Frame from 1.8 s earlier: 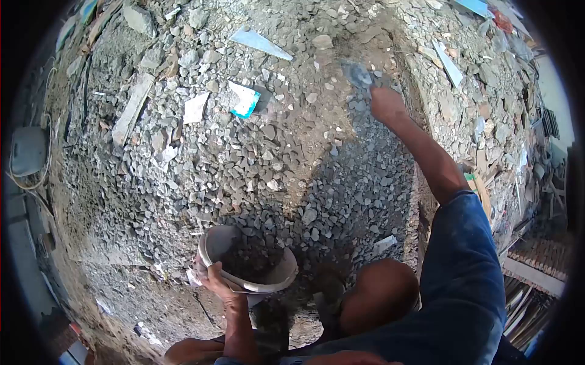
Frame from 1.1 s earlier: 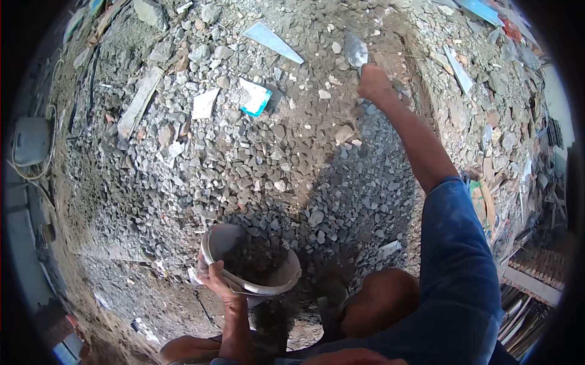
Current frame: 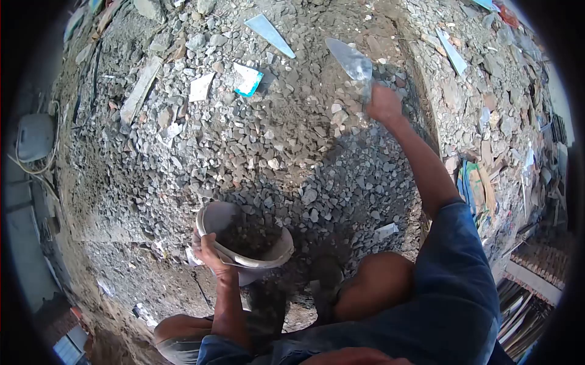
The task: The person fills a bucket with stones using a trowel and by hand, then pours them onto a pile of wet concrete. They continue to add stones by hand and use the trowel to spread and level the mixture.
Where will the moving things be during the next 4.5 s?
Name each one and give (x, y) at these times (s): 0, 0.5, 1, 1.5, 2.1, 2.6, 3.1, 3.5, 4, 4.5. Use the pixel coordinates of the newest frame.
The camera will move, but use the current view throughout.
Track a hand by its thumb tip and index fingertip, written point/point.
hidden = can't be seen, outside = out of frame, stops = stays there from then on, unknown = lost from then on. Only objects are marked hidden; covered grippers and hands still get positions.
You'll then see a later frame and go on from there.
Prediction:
white plastic bucket: (244, 238) (244, 243) (245, 245) (247, 248) (249, 245) (247, 249) (246, 250) (245, 246) stops
metal trowel: (353, 62) (352, 86) (267, 204) (324, 192) (363, 176) (291, 205) (291, 166) (268, 120) (262, 155) (310, 190)
left hand: (209, 234)/(205, 219) (200, 230)/(207, 229) (201, 231)/(209, 232) (206, 235)/(213, 236) (206, 236)/(211, 230) (206, 236)/(213, 235) (209, 237)/(210, 227) (210, 235)/(207, 223) stops
right hand: (370, 102)/(372, 92) (357, 129)/(358, 123) (311, 220)/(306, 213) (330, 223)/(331, 214) (366, 218)/(369, 208) (319, 242)/(319, 229) (316, 195)/(310, 185) (304, 153)/(298, 143) (309, 167)/(301, 160) (334, 194)/(335, 185)

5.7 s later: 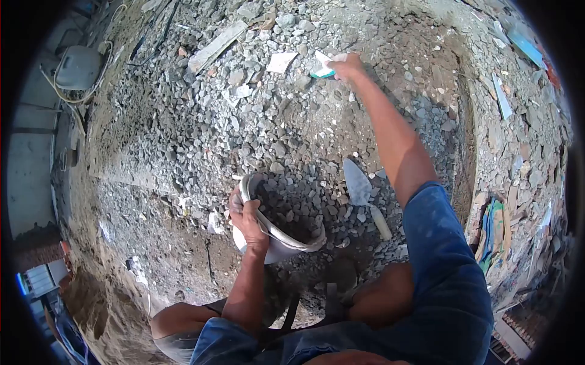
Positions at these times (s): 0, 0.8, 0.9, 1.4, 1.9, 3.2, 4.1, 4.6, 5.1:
white plastic bucket: (277, 219) (271, 216) (271, 217) (271, 215) (271, 217) (284, 219) stops
metal trowel: (358, 186) (358, 186) (358, 186) (358, 186) (358, 186) (358, 185) (369, 81) (373, 85) (397, 85)
right hand: (328, 60)/(334, 61) (296, 51)/(290, 29) (292, 64)/(281, 43) (292, 51)/(293, 54) (252, 83)/(243, 63) (378, 227)/(389, 208) (384, 113)/(385, 102) (400, 114)/(398, 104) (408, 124)/(409, 116)

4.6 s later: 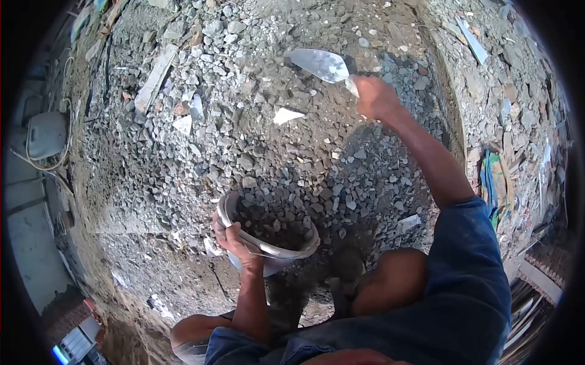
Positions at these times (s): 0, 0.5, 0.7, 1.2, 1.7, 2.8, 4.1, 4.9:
white plastic bucket: (268, 230) (268, 232) (266, 234) (264, 228) (266, 224) (257, 222) (265, 230) (268, 238)
metal trowel: (323, 66) (353, 58) (333, 83) (339, 61) (349, 26) (340, 26) (334, 98) (355, 126)
left hand: (233, 223)/(227, 203) (231, 222)/(226, 205) (232, 223)/(225, 204) (235, 224)/(223, 205) (235, 220)/(224, 200) (231, 216)/(222, 199) (231, 212)/(224, 198) (222, 219)/(224, 208)
right hand: (362, 88)/(357, 78) (375, 96)/(373, 87) (358, 111)/(355, 100) (365, 89)/(366, 80) (372, 67)/(371, 58) (378, 48)/(378, 40) (347, 124)/(343, 117) (358, 153)/(357, 143)

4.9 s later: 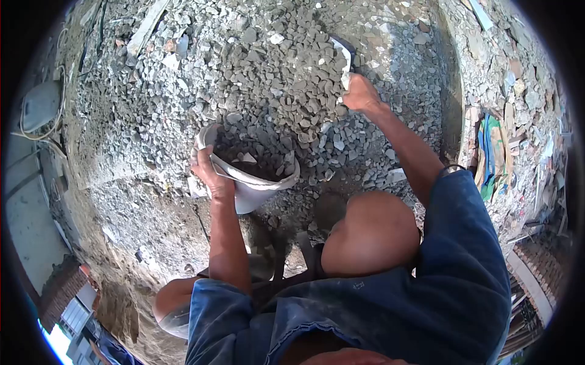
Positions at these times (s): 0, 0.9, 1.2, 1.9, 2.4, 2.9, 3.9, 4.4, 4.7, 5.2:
white plastic bucket: (248, 169) (248, 162) (247, 162) (247, 165) (247, 172) (252, 172) (227, 213) (238, 190) (242, 186) (240, 186)
metal trowel: (344, 57) (339, 14) (328, 42) (307, 56) (329, 39) (278, 115) (218, 187) (356, 143) (322, 129) (302, 63)
left hand: (202, 146)/(205, 137) (206, 145)/(210, 134) (208, 147)/(208, 131) (208, 146)/(209, 133) (206, 148)/(209, 142) (208, 144)/(214, 132) (190, 226)/(189, 205) (197, 209)/(193, 189) (199, 199)/(197, 183) (195, 201)/(198, 182)
right hand: (348, 92)/(349, 84) (360, 50)/(356, 41) (353, 59)/(350, 51) (321, 87)/(316, 80) (348, 87)/(345, 77) (338, 142)/(329, 128) (279, 193)/(269, 186) (350, 179)/(354, 169) (322, 165)/(321, 155) (322, 105)/(318, 97)

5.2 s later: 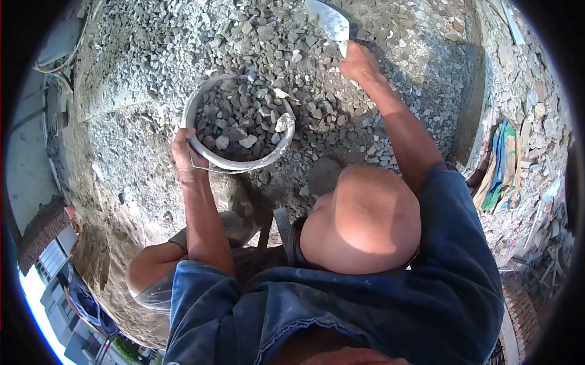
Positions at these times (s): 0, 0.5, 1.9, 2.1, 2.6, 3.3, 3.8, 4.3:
white plastic bucket: (239, 122) (236, 122) (179, 146) (176, 150) (176, 168) (65, 158) (46, 156) (39, 170)
metal trowel: (331, 22) (297, 47) (275, 44) (275, 44) (275, 44) hidden hidden hidden
left hand: (187, 127)/(196, 110) (184, 125)/(190, 113) (135, 158)/(144, 168) (123, 173)/(130, 182) (151, 338)/(158, 338) (78, 300)/(81, 299) (60, 286)/(63, 285) unknown
right hand: (342, 63)/(340, 56) (320, 95)/(318, 84) (168, 202)/(181, 201) (161, 202)/(174, 211) (173, 160)/(194, 167) (56, 155)/(58, 131) (37, 148)/(42, 147) (32, 166)/(36, 167)

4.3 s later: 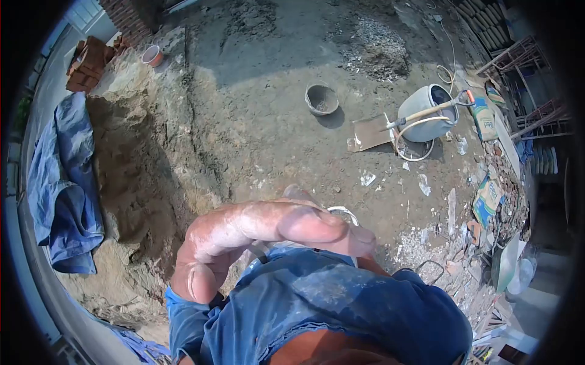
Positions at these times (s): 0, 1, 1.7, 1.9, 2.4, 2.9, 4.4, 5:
white plastic bucket: (342, 217) (340, 19) outside outside outside outside outside (369, 19)
left hand: (185, 275)/(302, 232) (280, 3)/(289, 10) outside/(333, 2) outside/(348, 2) outside outside outside (344, 3)/(337, 8)
right hand: (361, 228)/(357, 233) (349, 17)/(348, 23) outside outside outside outside (382, 1)/(379, 3) (372, 23)/(367, 19)

